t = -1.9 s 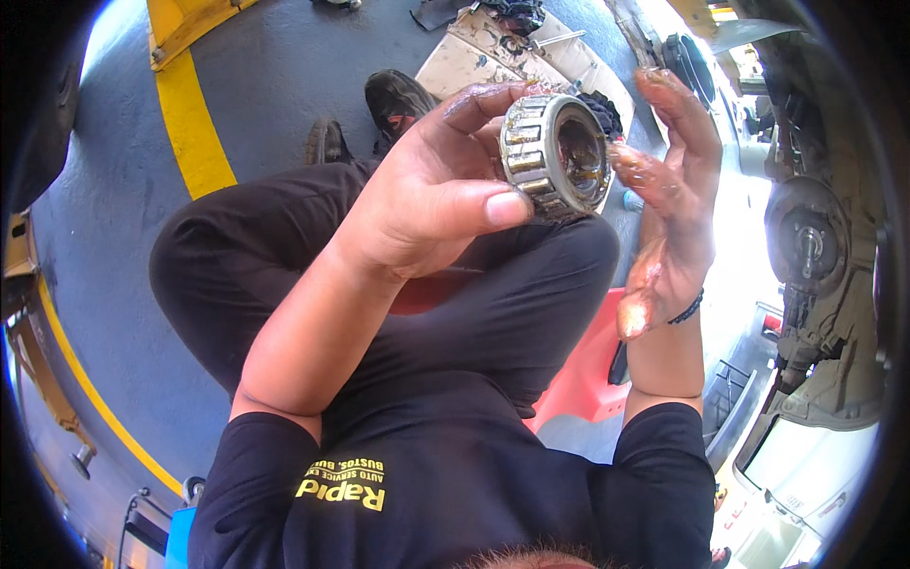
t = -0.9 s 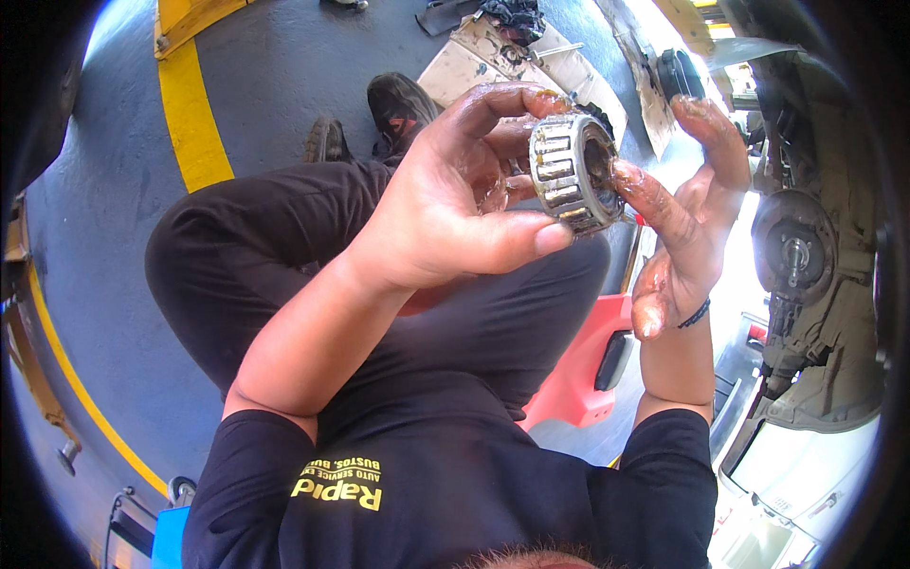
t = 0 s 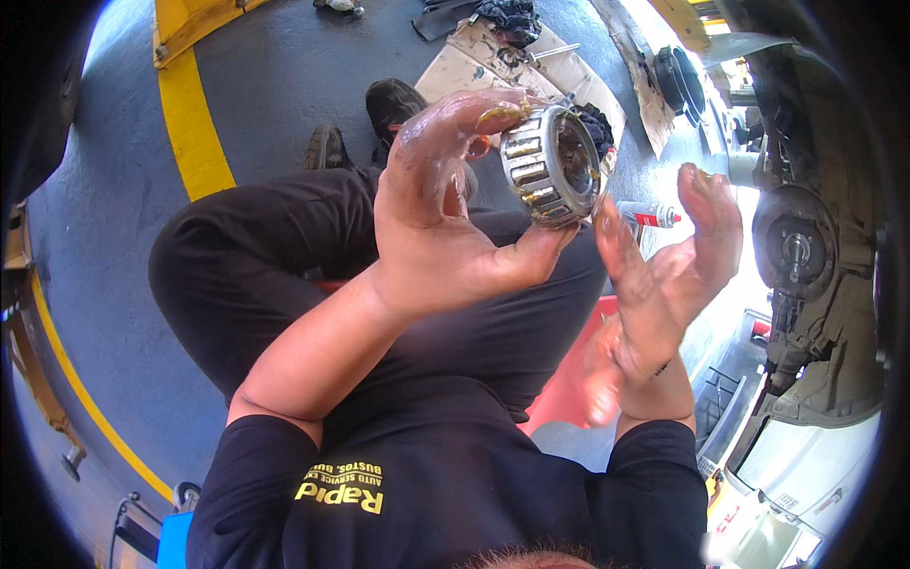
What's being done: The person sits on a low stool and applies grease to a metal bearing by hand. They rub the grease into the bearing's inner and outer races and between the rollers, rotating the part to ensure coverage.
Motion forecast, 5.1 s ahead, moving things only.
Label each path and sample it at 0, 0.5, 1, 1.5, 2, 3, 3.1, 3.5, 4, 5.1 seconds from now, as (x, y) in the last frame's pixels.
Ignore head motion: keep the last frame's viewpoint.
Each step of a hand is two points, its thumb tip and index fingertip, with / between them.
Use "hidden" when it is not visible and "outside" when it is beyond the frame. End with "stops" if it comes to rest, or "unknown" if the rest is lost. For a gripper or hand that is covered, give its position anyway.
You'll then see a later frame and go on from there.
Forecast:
metal tapered roller bearing: (552, 164) (550, 177) (551, 179) (560, 179) (568, 225) (560, 216) (559, 207) (573, 199) (562, 193) (567, 205)
left hand: (559, 239)/(484, 97) (550, 209)/(516, 136) (551, 206)/(531, 138) (504, 183)/(575, 119) (480, 187)/(603, 194) (522, 186)/(573, 180) (527, 187)/(571, 171) (566, 252)/(552, 136) (545, 276)/(522, 109) (547, 244)/(566, 147)
right hand: (587, 364)/(607, 196) (577, 352)/(592, 202) (576, 365)/(577, 222) (604, 251)/(618, 172) (662, 321)/(625, 167) (601, 334)/(595, 212) (608, 343)/(588, 213) (745, 271)/(579, 215) (708, 339)/(602, 175) (676, 335)/(603, 165)

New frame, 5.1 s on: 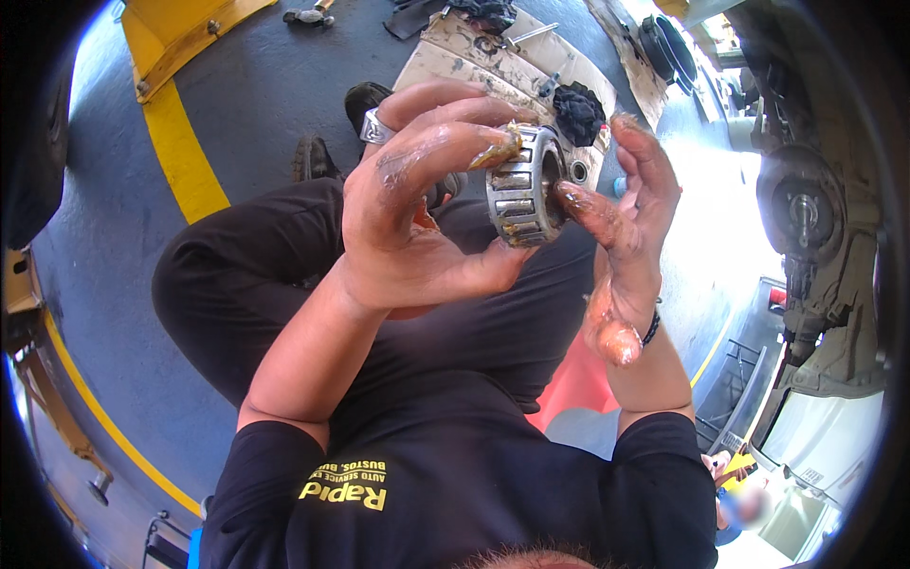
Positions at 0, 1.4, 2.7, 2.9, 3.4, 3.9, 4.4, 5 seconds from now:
metal tapered roller bearing: (526, 186) (523, 166) (534, 163) (548, 186) (521, 151) (524, 150) (520, 147) (491, 134)
left hand: (519, 229)/(503, 123) (406, 159)/(539, 115) (443, 156)/(551, 113) (469, 162)/(559, 127) (454, 137)/(523, 109) (464, 152)/(525, 104) (489, 192)/(494, 82) (498, 225)/(432, 60)
right hand: (666, 316)/(567, 138) (759, 243)/(569, 100) (629, 226)/(702, 153) (721, 309)/(616, 114) (640, 344)/(573, 129) (572, 262)/(567, 131) (634, 350)/(561, 141) (544, 282)/(567, 116)

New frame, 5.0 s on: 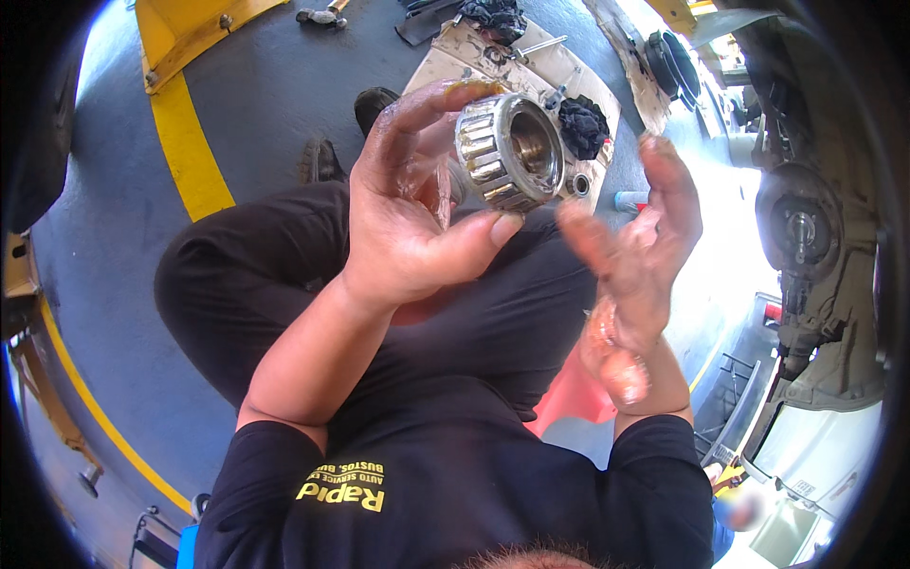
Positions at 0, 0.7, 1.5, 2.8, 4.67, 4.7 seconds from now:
metal tapered roller bearing: (510, 152) (550, 203) (544, 157) (576, 126) (489, 93) (488, 92)
left hand: (513, 240)/(456, 75) (527, 282)/(512, 118) (521, 197)/(531, 103) (503, 144)/(514, 101) (446, 122)/(467, 98) (447, 122)/(465, 99)
right hand: (553, 295)/(583, 138) (571, 297)/(557, 150) (554, 186)/(580, 138) (649, 133)/(597, 92) (599, 314)/(559, 106) (615, 308)/(565, 100)

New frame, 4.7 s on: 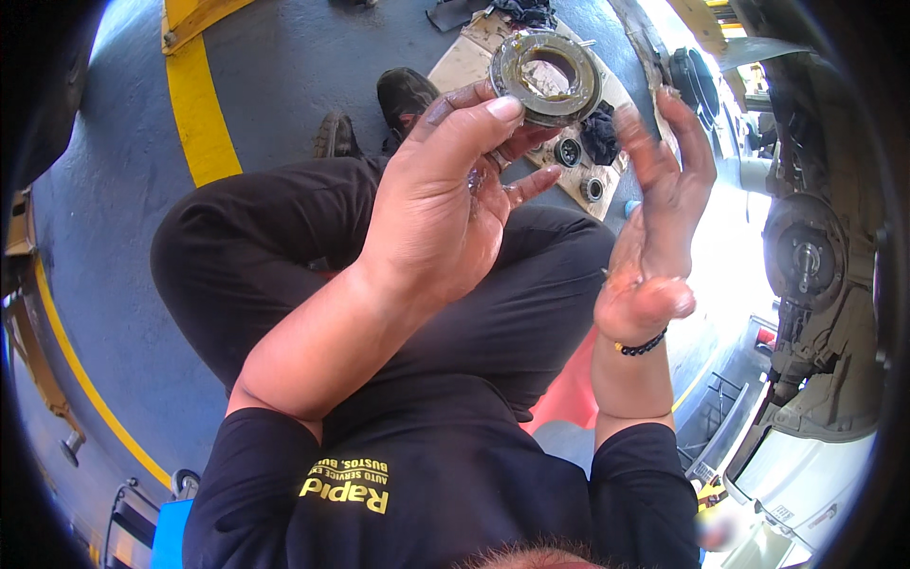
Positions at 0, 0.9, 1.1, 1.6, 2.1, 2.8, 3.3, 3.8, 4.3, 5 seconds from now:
metal tapered roller bearing: (546, 78) (547, 67) (551, 73) (541, 69) (603, 142) (546, 148) (510, 185) (540, 167) (523, 223) (509, 192)
left hand: (503, 100)/(518, 81) (500, 99)/(510, 67) (509, 112)/(508, 73) (497, 108)/(498, 72) (541, 157)/(550, 102) (348, 62)/(474, 25) (284, 93)/(396, 22) (279, 101)/(392, 23) (272, 102)/(382, 23) (273, 94)/(398, 7)
right hand: (659, 308)/(619, 99) (601, 260)/(632, 78) (575, 248)/(615, 68) (537, 264)/(601, 93) (685, 135)/(630, 93) (595, 177)/(575, 125) (562, 223)/(539, 156) (554, 223)/(556, 166) (523, 251)/(544, 189) (510, 227)/(534, 175)

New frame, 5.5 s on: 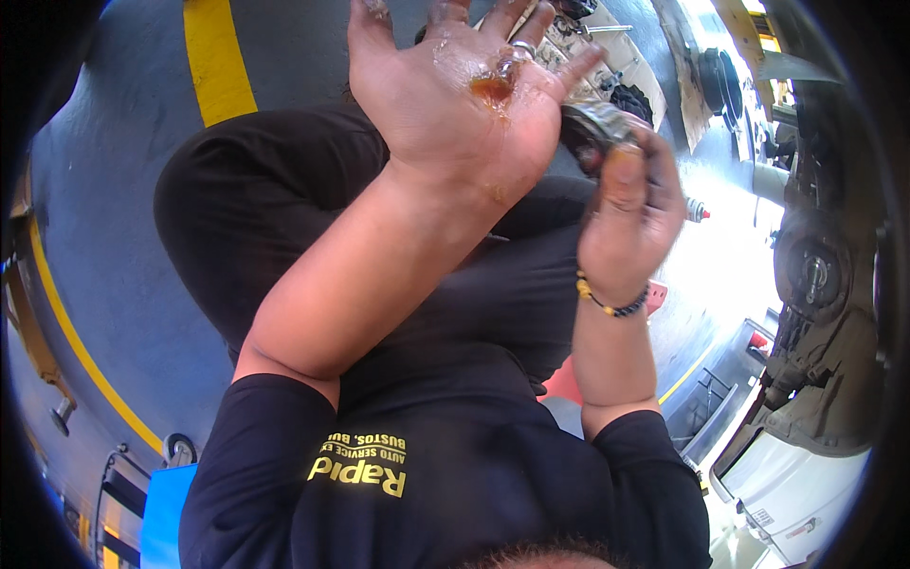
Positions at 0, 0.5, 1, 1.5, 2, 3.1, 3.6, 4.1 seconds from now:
metal tapered roller bearing: (597, 138) (548, 153) (562, 169) (613, 120) (588, 132) (570, 174) (637, 97) (631, 123)
left hand: outside (222, 91)/outside (216, 112)/outside (341, 16)/outside (284, 18)/outside outside outside outside
right hand: (624, 176)/(608, 126) (570, 159)/(555, 137) (624, 159)/(574, 135) (657, 158)/(638, 116) (631, 192)/(630, 128) (595, 229)/(609, 147) (659, 154)/(673, 103) (657, 191)/(662, 118)

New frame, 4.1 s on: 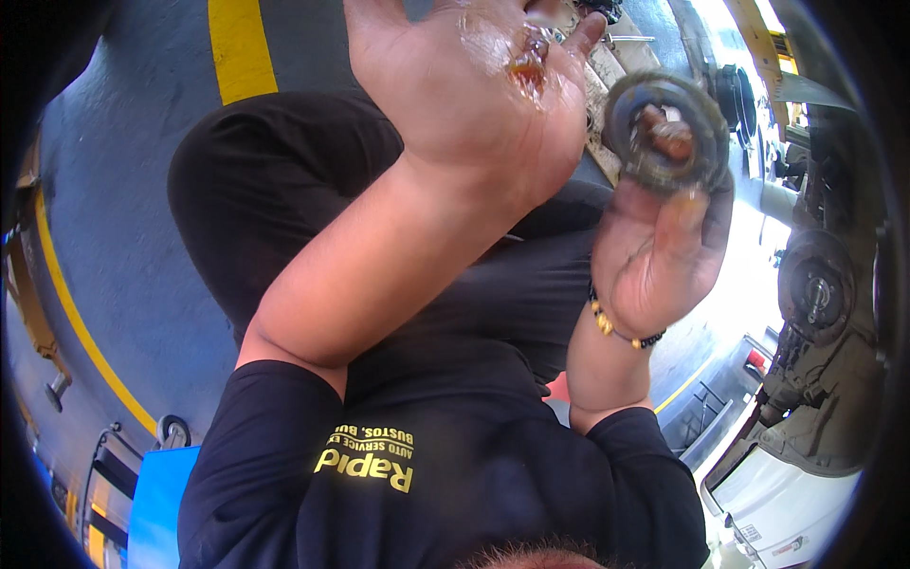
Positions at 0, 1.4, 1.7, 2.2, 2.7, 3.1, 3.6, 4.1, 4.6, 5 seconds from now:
metal tapered roller bearing: (665, 134) (716, 146) (689, 138) (660, 203) (685, 153) (674, 118) (627, 38) (569, 3) (651, 56) (708, 110)
left hand: outside (688, 142)/(683, 117) (675, 120)/(664, 112) (665, 183)/(651, 171) (666, 148)/(653, 126) (657, 115)/(640, 93) (589, 35)/(605, 39) outside outside (674, 81)/(682, 65)
right hand: (687, 201)/(694, 132) (751, 192)/(744, 143) (746, 193)/(734, 163) (716, 195)/(684, 186) (737, 160)/(711, 144) (748, 165)/(704, 115) (667, 214)/(652, 112) (486, 249)/(584, 88) (587, 243)/(622, 131) (782, 167)/(735, 85)

